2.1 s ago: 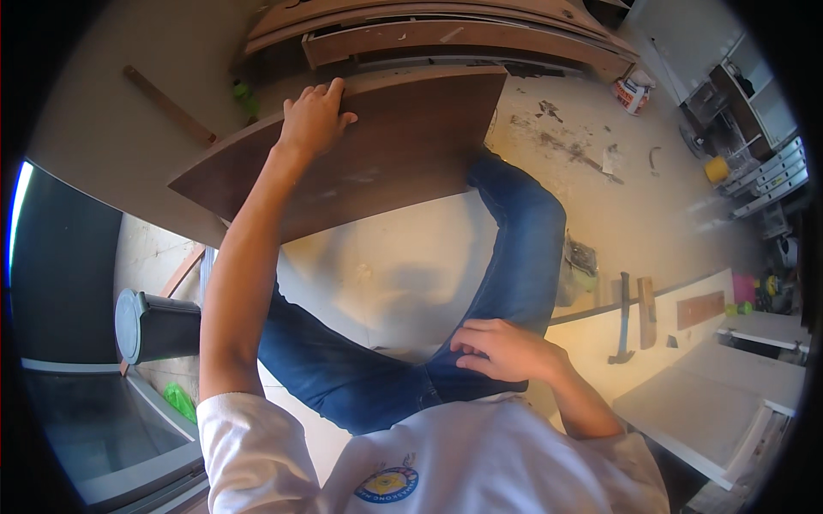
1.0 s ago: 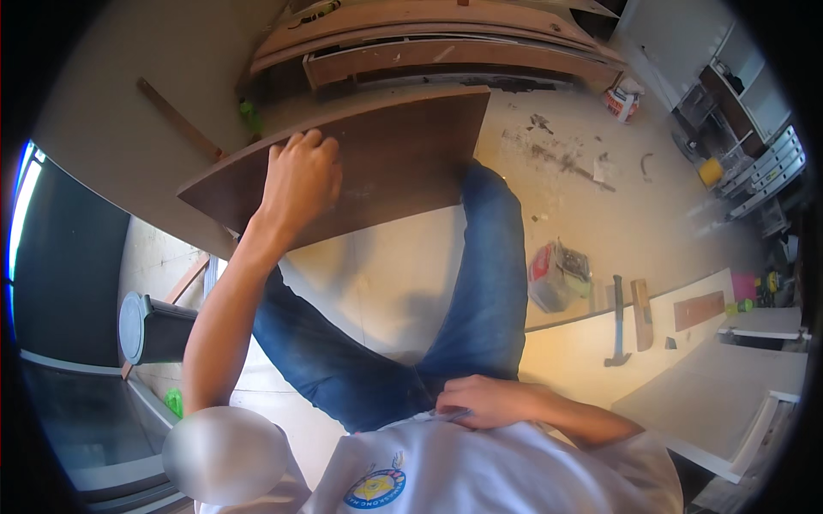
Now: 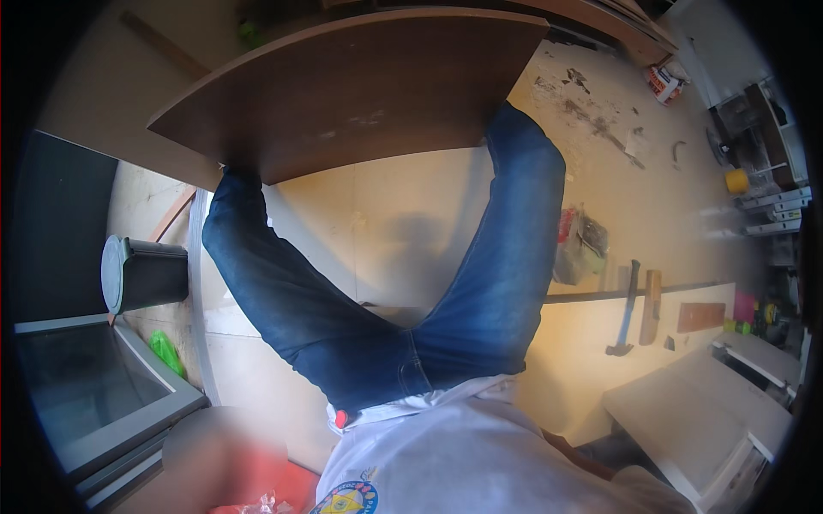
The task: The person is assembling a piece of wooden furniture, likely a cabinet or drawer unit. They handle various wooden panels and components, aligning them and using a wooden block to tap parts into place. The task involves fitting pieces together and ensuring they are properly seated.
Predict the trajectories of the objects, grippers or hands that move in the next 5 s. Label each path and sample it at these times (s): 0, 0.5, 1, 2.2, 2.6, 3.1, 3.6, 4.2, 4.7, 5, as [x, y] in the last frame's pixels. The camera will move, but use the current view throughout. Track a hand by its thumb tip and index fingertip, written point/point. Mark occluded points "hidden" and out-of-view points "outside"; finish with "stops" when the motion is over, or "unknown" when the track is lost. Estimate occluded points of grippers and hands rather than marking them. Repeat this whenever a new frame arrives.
left hand: [343, 451]/[333, 435] [338, 443]/[325, 430] [382, 422]/[391, 400] [397, 397]/[403, 392] [411, 419]/[415, 396] [405, 403]/[406, 383] [399, 412]/[401, 379] [398, 403]/[392, 375] [384, 421]/[395, 413] [361, 381]/[354, 370]
right hand: [510, 444]/[504, 438] [514, 451]/[507, 446] [538, 440]/[529, 438] [434, 423]/[435, 414] [458, 400]/[455, 397] [442, 398]/[434, 390] [441, 423]/[438, 417] [427, 414]/[438, 409] [446, 413]/[451, 405] [455, 359]/[454, 353]

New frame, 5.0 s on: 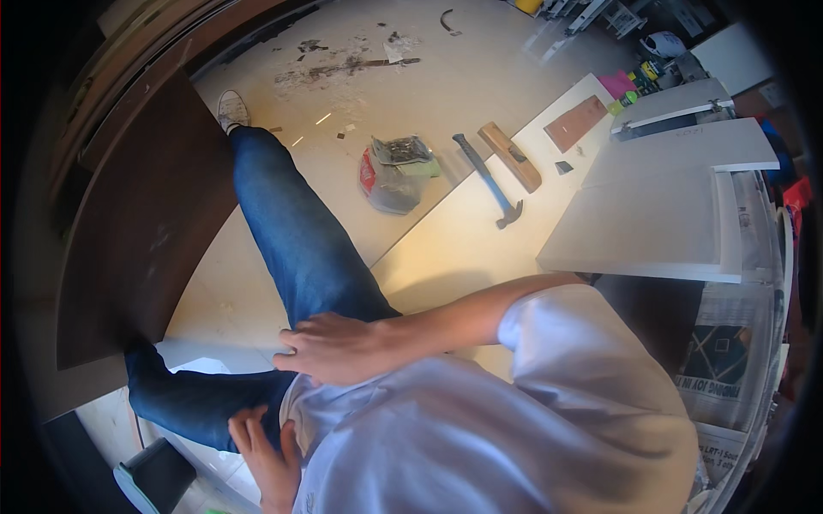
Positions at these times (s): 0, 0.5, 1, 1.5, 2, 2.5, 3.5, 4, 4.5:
dark brown wooden panel: [144, 225] [144, 225] [144, 225] [144, 225] [144, 225] [116, 207] [115, 246] [123, 229] [138, 214]
light wooden hand plane block: [511, 155] [511, 155] [511, 155] [511, 155] [498, 149] [525, 163] [446, 260] [441, 274] [435, 264]
left hand: [279, 431]/[269, 427] [316, 480]/[304, 467] [363, 484]/[352, 466] [383, 483]/[374, 460] [119, 429]/[107, 410] [83, 228]/[74, 224] [76, 255]/[72, 256] [73, 240]/[70, 249] [72, 244]/[64, 242]
right hand: [316, 364]/[315, 359] [459, 382]/[452, 376] [485, 391]/[478, 388] [450, 363]/[447, 367] [505, 171]/[513, 167] [526, 178]/[540, 170] [442, 283]/[465, 270] [432, 282]/[454, 267] [320, 281]/[346, 282]

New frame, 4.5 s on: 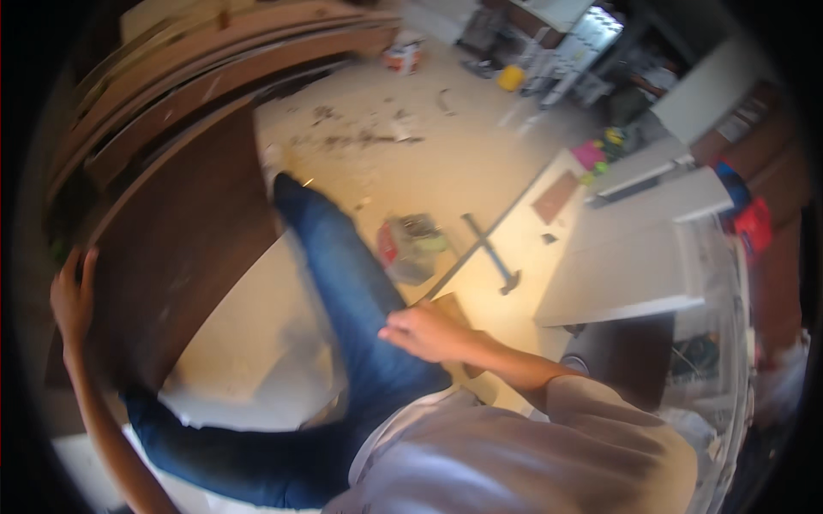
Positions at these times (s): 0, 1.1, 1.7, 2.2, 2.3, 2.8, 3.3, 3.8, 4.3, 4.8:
dark brown wooden panel: [174, 251] [174, 252] [165, 256] [160, 271] [160, 263] [159, 260] [166, 249] [170, 260] [155, 283] [157, 284]
left hand: [85, 259]/[73, 253] [88, 261]/[78, 252] [82, 267]/[71, 263] [91, 258]/[77, 259] [93, 256]/[76, 256] [97, 245]/[86, 267] [101, 258]/[84, 279] [98, 268]/[81, 276] [78, 320]/[65, 321] unknown
right hand: [384, 337]/[405, 338] [260, 453]/[260, 438] [294, 512]/[283, 500] outside/[313, 508] outside/[314, 511] [321, 424]/[308, 402] [262, 119]/[256, 109] [265, 122]/[259, 119] [289, 146]/[284, 144] [283, 179]/[284, 176]

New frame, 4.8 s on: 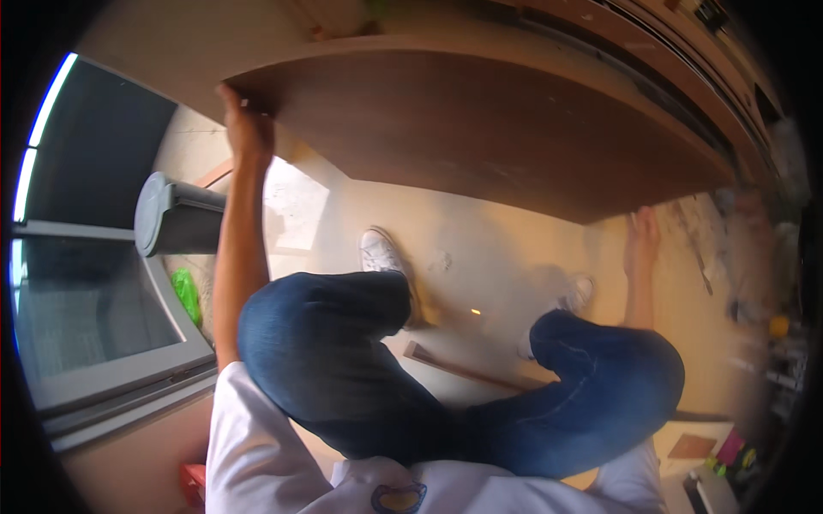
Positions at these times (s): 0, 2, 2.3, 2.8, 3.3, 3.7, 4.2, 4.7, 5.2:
dark brown wooden panel: [469, 128] [595, 157] [635, 203] [639, 230] [655, 243] [686, 232] [706, 301] [653, 271] [695, 252]
light wooden hand plane block: [564, 471] [564, 471] [564, 471] [564, 471] [564, 471] [564, 471] [575, 459] hidden [795, 290]
left hand: [219, 87]/[246, 74] [486, 313]/[486, 290] [511, 332]/[498, 321] [512, 351]/[509, 332] unknown

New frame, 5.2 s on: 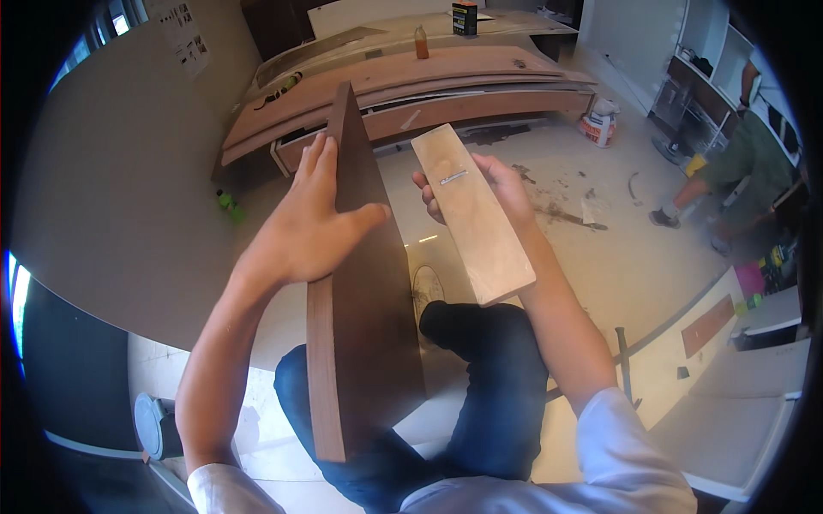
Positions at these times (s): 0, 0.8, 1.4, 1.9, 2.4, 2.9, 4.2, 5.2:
dark brown wooden panel: [363, 283] [394, 276] [385, 288] [380, 282] [383, 288] [368, 281] [417, 307] [402, 343]
light wooden hand plane block: [469, 208] [448, 214] [554, 442] [530, 457] [530, 457] [530, 457] [530, 457] hidden
left hand: [374, 209]/[324, 140] [403, 73]/[386, 73] [372, 71]/[383, 94] [371, 67]/[384, 84] [354, 70]/[374, 85] [326, 75]/[362, 82] [359, 131]/[383, 100] [408, 448]/[441, 346]
right hand: [473, 156]/[425, 158] [471, 178]/[427, 173] [559, 443]/[577, 410] [550, 403]/[579, 383] [353, 143]/[399, 117] [351, 83]/[354, 94] [359, 178]/[376, 143] [433, 427]/[417, 324]

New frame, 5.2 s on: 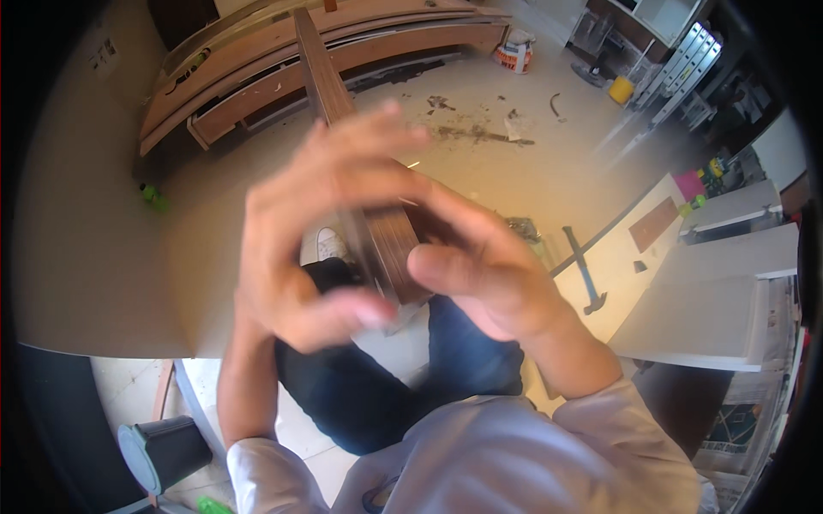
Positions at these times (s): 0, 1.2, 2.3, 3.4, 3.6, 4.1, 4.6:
dark brown wooden panel: [360, 173] [360, 172] [291, 213] [360, 184] [361, 185] stops
light wooden hand plane block: hidden [601, 251] outside [292, 14] stops
left hand: [396, 294]/[402, 174] [334, 165]/[338, 34] [364, 26]/[327, 37] [278, 32]/[276, 25] [277, 32]/[278, 24] [277, 32]/[272, 26] [270, 37]/[268, 32]
right hand: [419, 259]/[369, 180] [602, 232]/[603, 213] outside outside/[281, 9] outside/[282, 10] outside/[284, 9] [284, 1]/[281, 15]

